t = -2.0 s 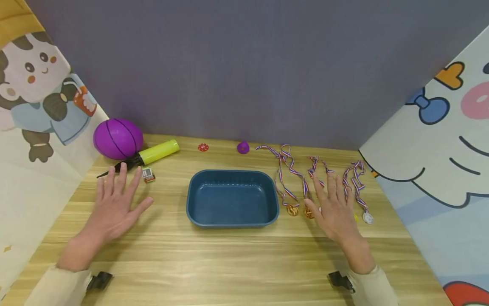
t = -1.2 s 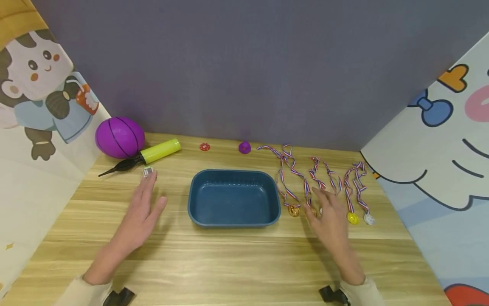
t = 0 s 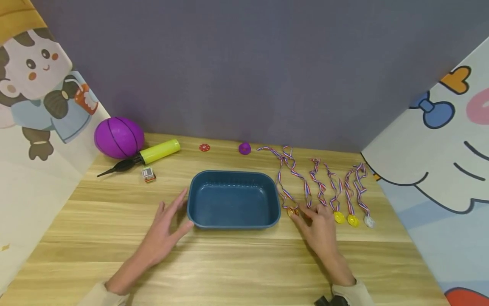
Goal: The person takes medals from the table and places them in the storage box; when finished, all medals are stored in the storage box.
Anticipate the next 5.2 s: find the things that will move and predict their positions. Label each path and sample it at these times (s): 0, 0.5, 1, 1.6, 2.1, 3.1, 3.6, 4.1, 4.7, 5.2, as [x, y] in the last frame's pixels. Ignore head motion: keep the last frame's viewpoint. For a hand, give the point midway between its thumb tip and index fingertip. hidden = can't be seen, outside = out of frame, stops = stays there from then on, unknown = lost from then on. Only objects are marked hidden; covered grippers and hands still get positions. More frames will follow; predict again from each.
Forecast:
bronze medal with striped ribbon: [293, 212] [292, 213] [292, 213] [289, 215] [289, 217] [322, 178] [333, 157] [339, 136] [354, 119] [355, 106]
right hand: [298, 214] [297, 216] [297, 215] [293, 216] [292, 220] [325, 180] [337, 158] [344, 135] [360, 116] [361, 106]

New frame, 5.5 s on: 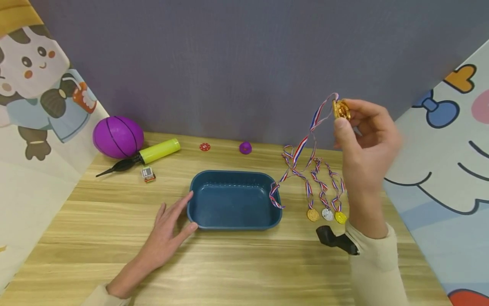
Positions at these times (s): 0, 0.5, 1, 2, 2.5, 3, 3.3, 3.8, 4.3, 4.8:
bronze medal with striped ribbon: [342, 110] [295, 136] [261, 161] [227, 196] [216, 205] [212, 212] stops
right hand: [346, 110] [299, 136] [262, 164] [227, 200] [216, 209] [212, 215] [211, 216] [212, 212] [219, 210] [231, 206]

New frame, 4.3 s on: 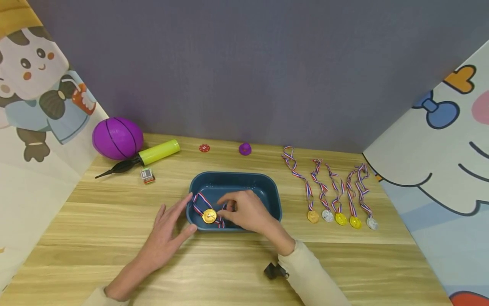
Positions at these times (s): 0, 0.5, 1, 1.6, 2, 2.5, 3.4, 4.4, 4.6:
right hand: [219, 211] [231, 207] [242, 205] [262, 205] [275, 207] [296, 207] [308, 211] [321, 212] [320, 213]

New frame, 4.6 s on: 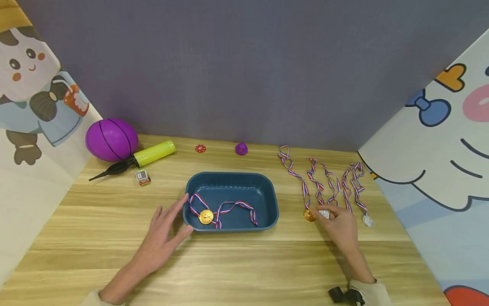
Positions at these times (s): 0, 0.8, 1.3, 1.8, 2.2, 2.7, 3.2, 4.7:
bronze medal with striped ribbon: [309, 215] [305, 215] [304, 214] [305, 209] [314, 201] [329, 195] [327, 192] [302, 190]
right hand: [316, 212] [306, 216] [306, 217] [307, 212] [316, 204] [335, 194] [330, 188] [304, 190]

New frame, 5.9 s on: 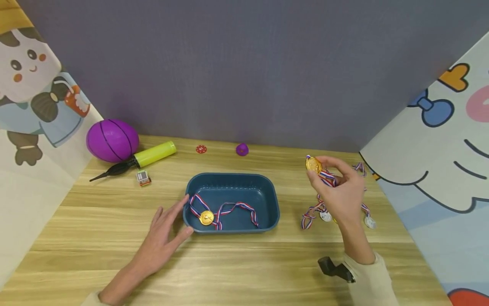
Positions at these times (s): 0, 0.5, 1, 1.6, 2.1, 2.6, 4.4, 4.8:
bronze medal with striped ribbon: [313, 166] [308, 144] [288, 131] [248, 164] [237, 182] [238, 197] [230, 218] [230, 219]
right hand: [316, 166] [310, 144] [291, 132] [249, 165] [237, 184] [237, 199] [229, 219] [235, 214]

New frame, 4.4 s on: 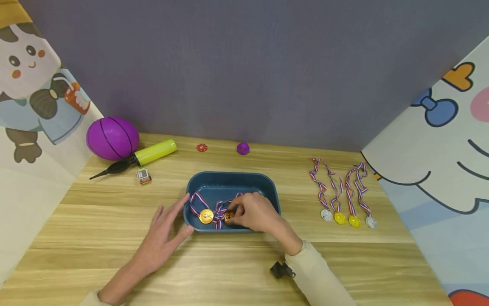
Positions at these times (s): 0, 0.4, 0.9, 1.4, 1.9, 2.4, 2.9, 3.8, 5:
right hand: [229, 218] [235, 213] [244, 209] [256, 201] [275, 203] [296, 205] [311, 213] [333, 215] [324, 218]

